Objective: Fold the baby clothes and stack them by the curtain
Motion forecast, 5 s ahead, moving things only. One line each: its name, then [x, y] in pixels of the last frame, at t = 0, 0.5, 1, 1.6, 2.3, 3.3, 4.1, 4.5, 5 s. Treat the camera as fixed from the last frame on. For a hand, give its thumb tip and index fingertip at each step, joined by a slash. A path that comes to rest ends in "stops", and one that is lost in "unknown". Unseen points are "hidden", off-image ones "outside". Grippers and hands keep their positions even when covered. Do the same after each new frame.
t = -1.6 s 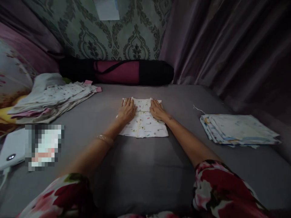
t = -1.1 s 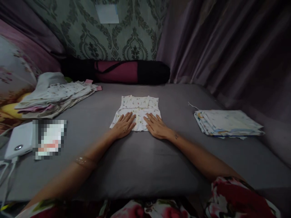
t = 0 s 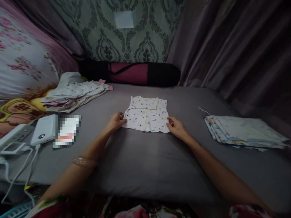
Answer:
white patterned baby shirt with yellow trim: [146, 114] [146, 114] [147, 113] [148, 106] stops
left hand: [126, 119]/[124, 115] [121, 125]/[128, 119] [127, 118]/[128, 117] [132, 97]/[133, 99] [132, 98]/[130, 100] [149, 104]/[147, 100] stops
right hand: [167, 123]/[166, 119] [173, 131]/[164, 127] [166, 123]/[164, 122] [165, 104]/[164, 104] [167, 101]/[168, 103] [151, 105]/[148, 100] [148, 103]/[147, 98] [148, 103]/[149, 98] [150, 103]/[151, 98]

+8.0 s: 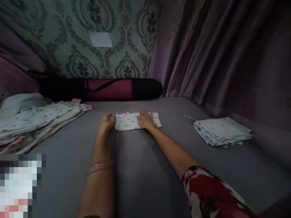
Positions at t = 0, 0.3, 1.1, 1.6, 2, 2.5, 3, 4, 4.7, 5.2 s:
white patterned baby shirt with yellow trim: [136, 121] [136, 121] [136, 121] [136, 121] [136, 121] [136, 121] [136, 121] [136, 121] [139, 118] [144, 119]
left hand: [115, 116]/[112, 115] [114, 117]/[112, 116] [113, 117]/[111, 116] [111, 118]/[110, 116] [109, 118]/[110, 115] [110, 116]/[111, 114] [129, 119]/[131, 116] [124, 119]/[126, 115] [125, 114]/[123, 113] [122, 121]/[122, 120]
right hand: [139, 116]/[142, 113] [137, 117]/[139, 113] [126, 120]/[128, 114] [121, 120]/[122, 114] [113, 121]/[114, 114] [114, 121]/[115, 115] [133, 122]/[132, 116] [152, 114]/[149, 113] [154, 112]/[152, 111] [165, 119]/[160, 119]

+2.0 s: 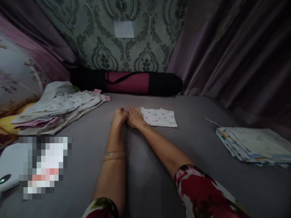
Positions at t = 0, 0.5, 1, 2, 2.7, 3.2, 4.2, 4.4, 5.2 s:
white patterned baby shirt with yellow trim: [153, 117] [153, 117] [153, 117] [153, 117] [155, 116] [160, 118] [156, 137] stops
left hand: [125, 111]/[125, 109] [126, 110]/[126, 108] [143, 115]/[145, 111] [138, 114]/[140, 110] [140, 110]/[139, 108] [137, 116]/[138, 115] [151, 133]/[151, 125] [152, 133]/[151, 125] [137, 133]/[135, 125]
right hand: [128, 115]/[130, 109] [129, 115]/[130, 109] [148, 118]/[147, 112] [167, 113]/[164, 111] [170, 111]/[168, 110] [184, 121]/[177, 120] [154, 133]/[152, 124] [154, 134]/[152, 124] [169, 132]/[169, 123]

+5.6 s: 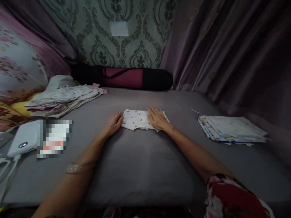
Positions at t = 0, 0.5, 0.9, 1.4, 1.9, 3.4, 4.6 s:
white patterned baby shirt with yellow trim: [144, 119] [144, 119] [144, 119] [144, 119] [144, 119] [145, 120] [250, 125]
left hand: [123, 118]/[123, 113] [121, 119]/[123, 115] [121, 119]/[123, 116] [120, 119]/[123, 115] [119, 118]/[122, 115] [129, 115]/[126, 109] [230, 116]/[231, 113]
right hand: [150, 116]/[149, 110] [140, 117]/[141, 111] [135, 117]/[137, 111] [125, 117]/[127, 110] [122, 118]/[124, 111] [162, 119]/[163, 114] [275, 122]/[264, 115]

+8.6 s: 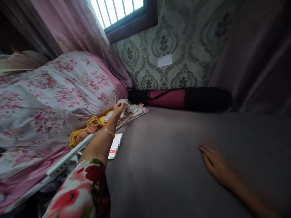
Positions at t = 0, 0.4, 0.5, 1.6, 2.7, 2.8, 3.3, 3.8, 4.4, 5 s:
white baby wrap top with bear print: [128, 110] [142, 115] [147, 117] [211, 161] [209, 165] [206, 164] [198, 157] [196, 155] [196, 152] [184, 130]
right hand: [203, 155]/[197, 149] [203, 154]/[196, 149] [200, 150]/[193, 148] [256, 140]/[244, 146] [229, 150]/[219, 148] [224, 146]/[219, 147] [219, 134]/[216, 137] [217, 136]/[214, 140] [222, 139]/[220, 141] [251, 106]/[234, 105]

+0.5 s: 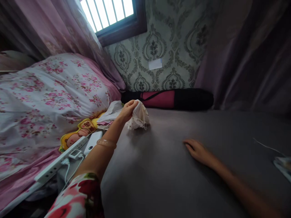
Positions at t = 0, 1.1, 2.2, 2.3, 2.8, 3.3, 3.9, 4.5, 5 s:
white baby wrap top with bear print: [139, 116] [192, 150] [191, 155] [190, 154] [185, 150] [183, 149] [182, 145] [169, 126] [171, 118]
left hand: [140, 101]/[139, 104] [175, 128]/[174, 127] [204, 137]/[202, 142] [201, 136]/[198, 138] [177, 156]/[171, 146] [174, 143]/[171, 139] [166, 130]/[164, 133] [143, 105]/[142, 106] [150, 103]/[149, 105]
right hand: [186, 144]/[181, 143] [220, 129]/[215, 135] [205, 140]/[199, 140] [203, 137]/[200, 139] [200, 129]/[199, 132] [199, 131]/[198, 134] [202, 132]/[201, 135] [212, 102]/[204, 102] [207, 103]/[202, 105]

